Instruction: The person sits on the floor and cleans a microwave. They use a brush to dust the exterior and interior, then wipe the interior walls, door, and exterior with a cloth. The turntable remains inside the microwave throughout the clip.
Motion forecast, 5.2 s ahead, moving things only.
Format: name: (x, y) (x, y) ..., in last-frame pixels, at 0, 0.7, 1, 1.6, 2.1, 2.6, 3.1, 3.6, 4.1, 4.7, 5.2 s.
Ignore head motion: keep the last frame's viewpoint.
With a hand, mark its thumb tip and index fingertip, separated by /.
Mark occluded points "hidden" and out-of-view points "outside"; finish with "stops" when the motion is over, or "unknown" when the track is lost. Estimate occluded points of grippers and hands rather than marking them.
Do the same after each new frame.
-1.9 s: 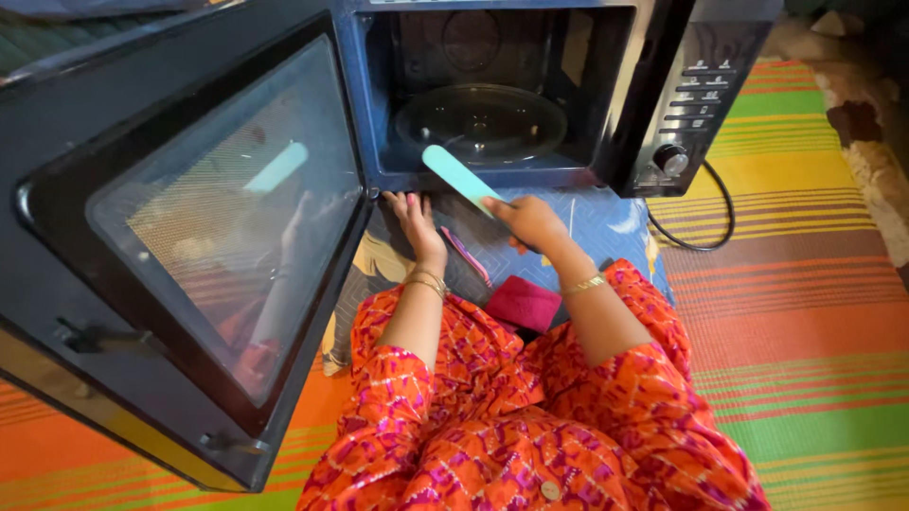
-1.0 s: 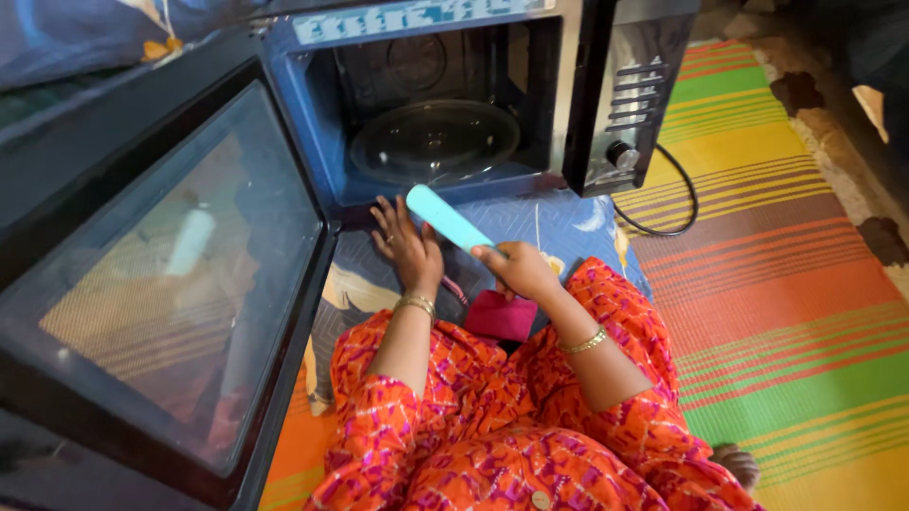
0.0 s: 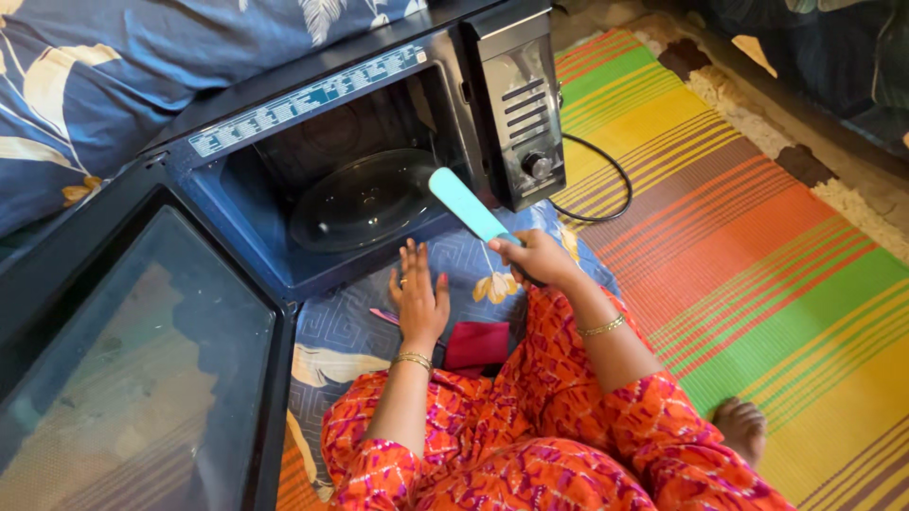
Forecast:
turquoise hand brush: (486, 224) (562, 185) (649, 205) (797, 179) (895, 214) (591, 222) (499, 248) (515, 248) stops
magenta cleaning cloth: (477, 345) (477, 345) (477, 345) (482, 295) (432, 268) (412, 287) (421, 305) (413, 296) (519, 239) (528, 204) (555, 143)
left hand: (443, 275)/(421, 244) (438, 278)/(431, 250) (420, 285)/(408, 256) (484, 312)/(477, 299) (411, 278)/(416, 278) (372, 297)/(375, 293) (381, 307)/(394, 298) (397, 295)/(400, 284) (535, 311)/(505, 282) (375, 360)/(382, 359) (521, 172)/(480, 144)
right hand: (497, 239)/(509, 261) (573, 196)/(561, 223) (646, 215)/(623, 233) (790, 200)/(752, 221) (895, 209)/(873, 251) (649, 261)/(666, 227) (530, 262)/(539, 248) (539, 260)/(535, 243) (564, 215)/(561, 215) (576, 188)/(570, 184) (597, 141)/(608, 124)

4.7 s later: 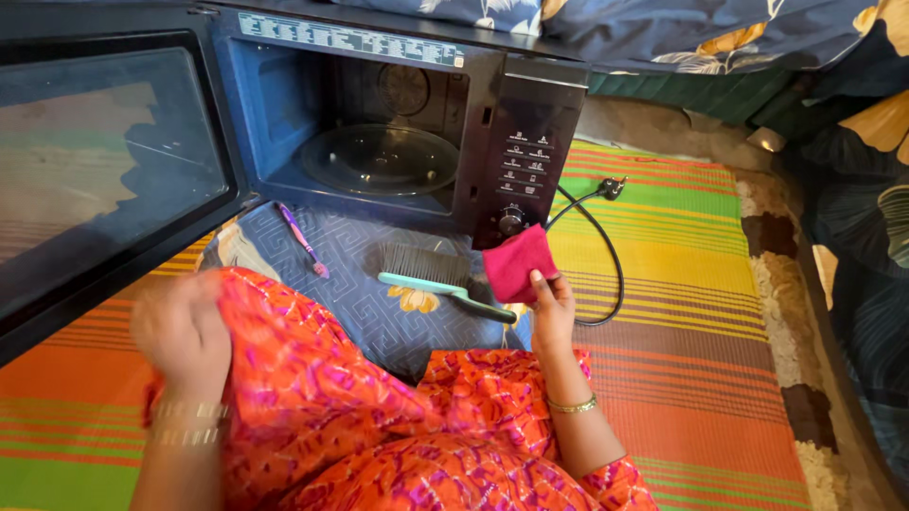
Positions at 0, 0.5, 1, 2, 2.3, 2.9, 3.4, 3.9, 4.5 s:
magenta cleaning cloth: (520, 264) (570, 224) (522, 128) (544, 75) (490, 72) (281, 37) (268, 37) (310, 44) (390, 53)
left hand: (208, 279)/(215, 282) (491, 226)/(471, 178) (486, 235)/(471, 188) (446, 245)/(449, 193) (338, 201)/(329, 161) (333, 197)/(325, 171) (339, 208)/(330, 179) (349, 222)/(348, 189) (356, 228)/(356, 195)
right hand: (537, 274)/(536, 268) (573, 245)/(588, 237) (500, 161)/(513, 111) (468, 42)/(488, 57) (415, 12)/(437, 45) outside (218, 12)/outside (261, 15)/outside (349, 26)/(348, 8)

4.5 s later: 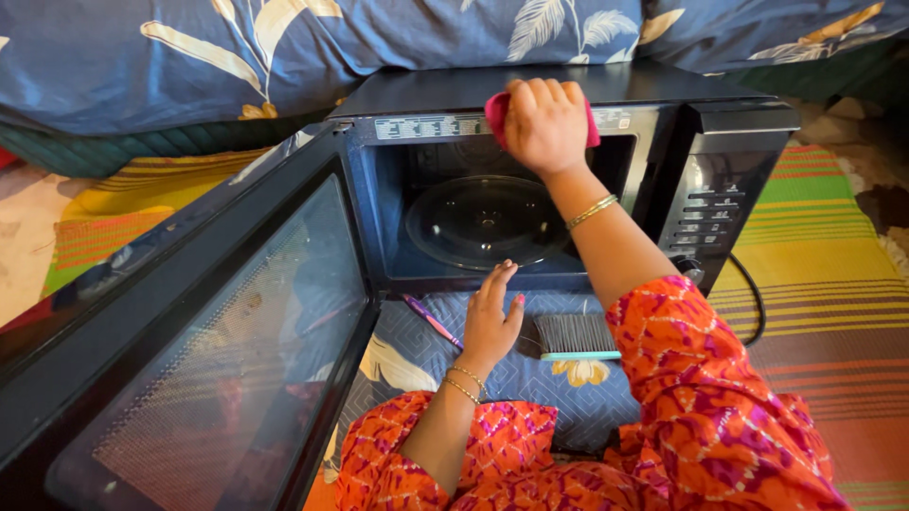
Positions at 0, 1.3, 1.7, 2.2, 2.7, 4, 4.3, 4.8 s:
magenta cleaning cloth: (540, 119) (601, 157) (592, 201) (589, 230) (587, 247) (387, 180) (376, 155) (394, 260)
left hand: (519, 299)/(512, 266) (528, 325)/(525, 287) (526, 326)/(525, 294) (509, 322)/(475, 288) (505, 318)/(467, 287) (415, 305)/(403, 299) (419, 307)/(424, 294) (397, 313)/(396, 300)
right hand: (510, 104)/(510, 88) (586, 170)/(621, 132) (579, 215)/(608, 184) (561, 252)/(601, 216) (561, 280)/(589, 243) (385, 210)/(387, 182) (365, 192)/(355, 163) (399, 301)/(385, 274)

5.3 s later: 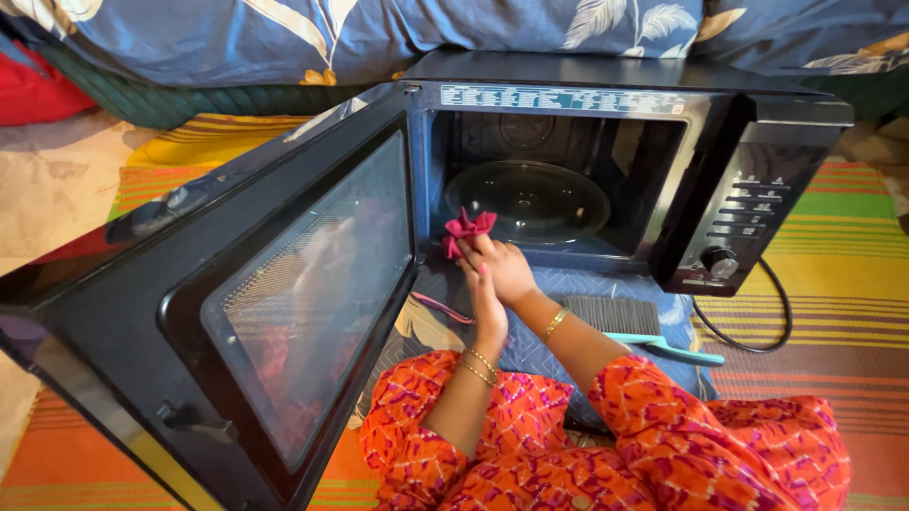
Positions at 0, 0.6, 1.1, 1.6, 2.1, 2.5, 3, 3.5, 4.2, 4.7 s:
magenta cleaning cloth: (467, 231) (580, 244) (631, 259) (651, 249) (780, 133) (829, 125) (793, 164) (781, 173) (766, 193) (759, 195)
left hand: (483, 268)/(461, 248) (577, 309)/(555, 270) (581, 301)/(568, 272) (656, 251)/(634, 236) (814, 140)/(744, 106) (806, 178)/(851, 131) (786, 175)/(788, 126) (783, 190)/(772, 140) (772, 213)/(755, 162) (767, 215)/(748, 164)
right hand: (466, 264)/(460, 242) (579, 269)/(577, 247) (637, 283)/(636, 272) (687, 266)/(676, 255) (784, 250)/(778, 240) (753, 250)/(747, 242) (720, 275)/(715, 269) (696, 299)/(687, 293) (728, 280)/(729, 272) (713, 272)/(715, 265)

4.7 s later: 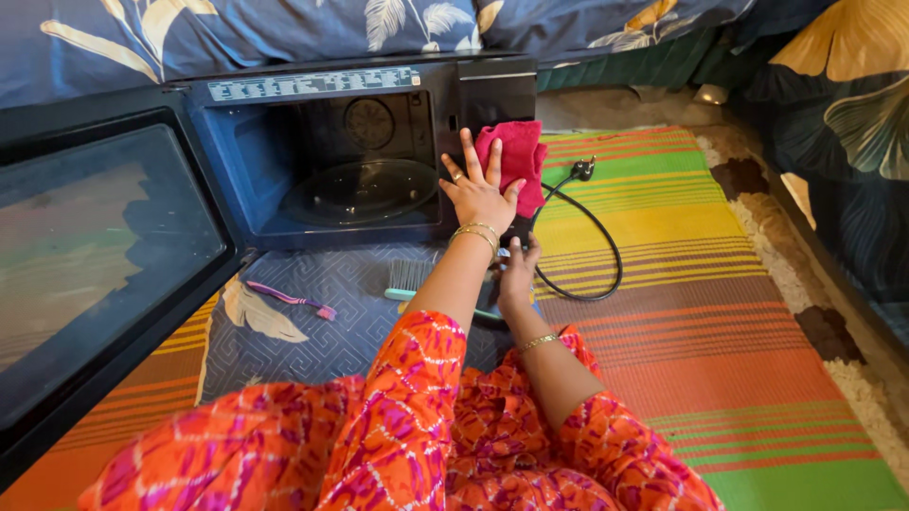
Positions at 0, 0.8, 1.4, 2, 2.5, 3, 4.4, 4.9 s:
magenta cleaning cloth: (513, 163) (507, 156) (517, 161) (520, 114) (487, 127) (546, 115) (426, 235) (408, 72)
left hand: (523, 180)/(496, 137) (517, 174)/(490, 131) (523, 183)/(500, 140) (440, 240)/(419, 183) (432, 232)/(418, 194) (467, 272)/(455, 213) (400, 236)/(397, 215) (406, 242)/(402, 215)
right hand: (515, 242)/(526, 236) (536, 257)/(526, 261) (510, 238)/(519, 210) (472, 103)/(535, 92) (449, 130)/(503, 107) (530, 119)/(549, 116) (430, 224)/(425, 224) (422, 116)/(424, 69)

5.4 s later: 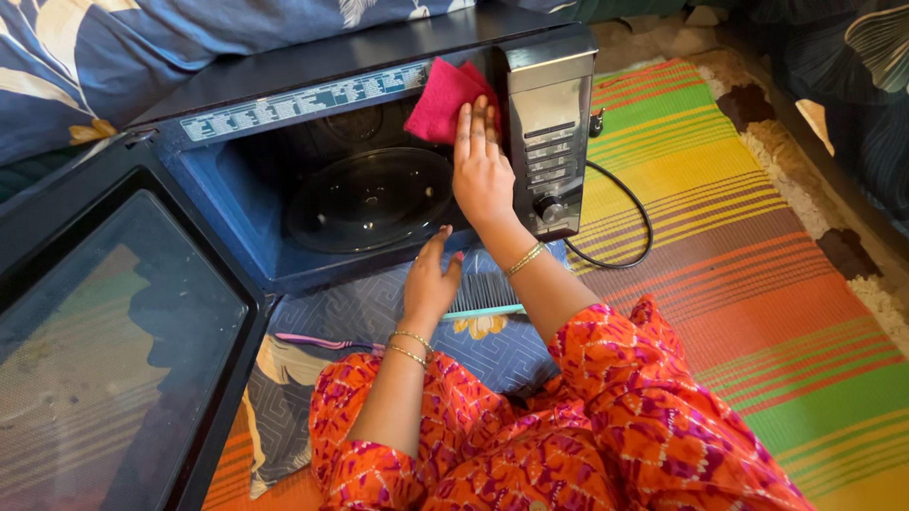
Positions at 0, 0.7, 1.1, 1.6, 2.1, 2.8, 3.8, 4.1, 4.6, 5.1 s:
magenta cleaning cloth: (452, 102) (468, 211) (474, 135) (561, 111) (551, 111) (565, 141) (524, 239) (512, 251) (549, 260) (571, 249)
black microwave door: (102, 341) (102, 341) (102, 341) (102, 341) (102, 341) (102, 341) (82, 380) (156, 352) (372, 203) (374, 179)
left hand: (457, 256)/(446, 228) (453, 257)/(429, 218) (480, 264)/(468, 223) (498, 274)/(499, 231) (496, 277)/(500, 236) (495, 276)/(497, 235) outside outside (531, 279)/(487, 238) (533, 217)/(510, 173)
right hand: (468, 148)/(471, 104) (477, 246)/(481, 212) (511, 156)/(484, 132) (588, 112)/(579, 93) (518, 136)/(529, 113) (547, 163)/(556, 153) (519, 255)/(522, 247) (512, 268)/(513, 261) (549, 260)/(541, 252) (581, 242)/(575, 240)

